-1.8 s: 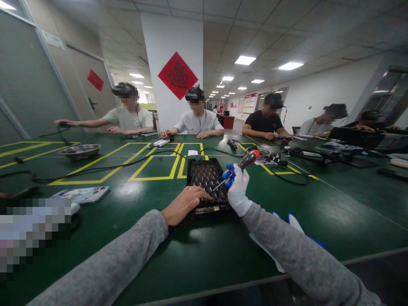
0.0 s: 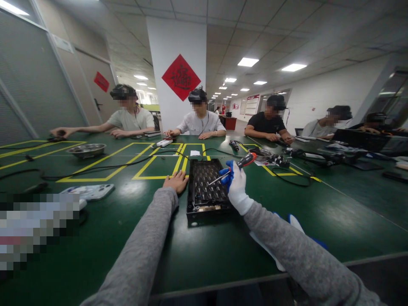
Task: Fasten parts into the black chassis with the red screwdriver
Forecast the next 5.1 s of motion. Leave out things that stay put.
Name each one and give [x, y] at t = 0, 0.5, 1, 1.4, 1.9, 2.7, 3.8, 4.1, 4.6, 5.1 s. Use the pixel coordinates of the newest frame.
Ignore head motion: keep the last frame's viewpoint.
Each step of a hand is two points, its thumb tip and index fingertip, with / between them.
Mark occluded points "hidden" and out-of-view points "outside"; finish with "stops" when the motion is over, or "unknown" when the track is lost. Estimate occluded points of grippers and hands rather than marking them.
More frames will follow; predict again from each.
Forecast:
red and black screwdriver: [236, 167] [236, 168] [236, 167] [229, 164] [224, 162] [225, 164] [220, 160] [219, 159] [218, 161] [218, 162]
left hand: [189, 177]/[186, 172] [189, 178]/[187, 172] [190, 175]/[189, 170] [191, 181]/[192, 170] [188, 180]/[191, 169] [207, 181]/[214, 196] [213, 192]/[212, 193] [213, 191]/[213, 192] [214, 194]/[213, 193] [214, 195]/[213, 194]
right hand: [236, 163]/[230, 164] [237, 163]/[229, 165] [237, 162]/[229, 163] [225, 162]/[223, 161] [223, 161]/[217, 159] [225, 163]/[219, 163] [221, 163]/[216, 161] [220, 163]/[214, 162] stops

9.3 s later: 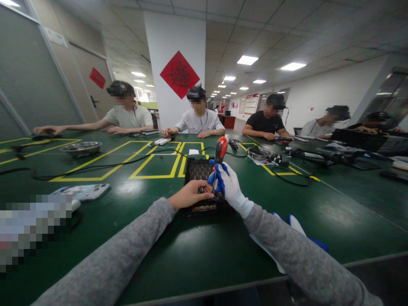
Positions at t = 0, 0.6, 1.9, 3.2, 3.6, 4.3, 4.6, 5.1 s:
red and black screwdriver: [217, 164] [217, 164] [220, 164] [230, 163] [231, 163] [230, 162] [227, 162] [231, 161]
left hand: [214, 196]/[212, 195] [213, 196]/[211, 197] [213, 194]/[212, 195] [204, 186]/[205, 183] stops
right hand: [220, 166]/[213, 163] [220, 166]/[213, 163] [220, 166]/[215, 164] [229, 162]/[226, 162] [229, 162]/[225, 160] [227, 164]/[223, 160] [223, 166]/[221, 161] [227, 164]/[225, 160]

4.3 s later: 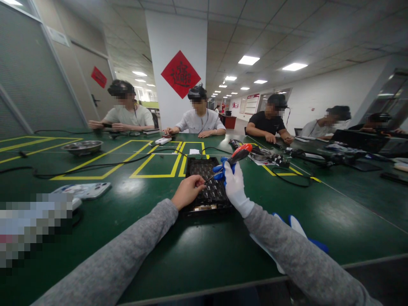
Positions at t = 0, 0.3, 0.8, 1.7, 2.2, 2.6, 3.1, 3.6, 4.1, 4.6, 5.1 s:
left hand: [206, 186]/[204, 186] [206, 187]/[204, 186] [206, 187]/[207, 185] [214, 187]/[215, 201] [215, 191]/[215, 203] [216, 192]/[215, 203] [215, 191]/[215, 202] [213, 187]/[215, 199] [217, 187]/[215, 189] [209, 183]/[208, 189] [208, 182]/[207, 188]
right hand: [228, 163]/[224, 160] [224, 166]/[222, 161] [228, 164]/[226, 160] [227, 169]/[222, 170] [226, 170]/[221, 171] [226, 169]/[221, 171] [229, 168]/[223, 169] [231, 166]/[225, 167] [225, 161]/[222, 163] stops

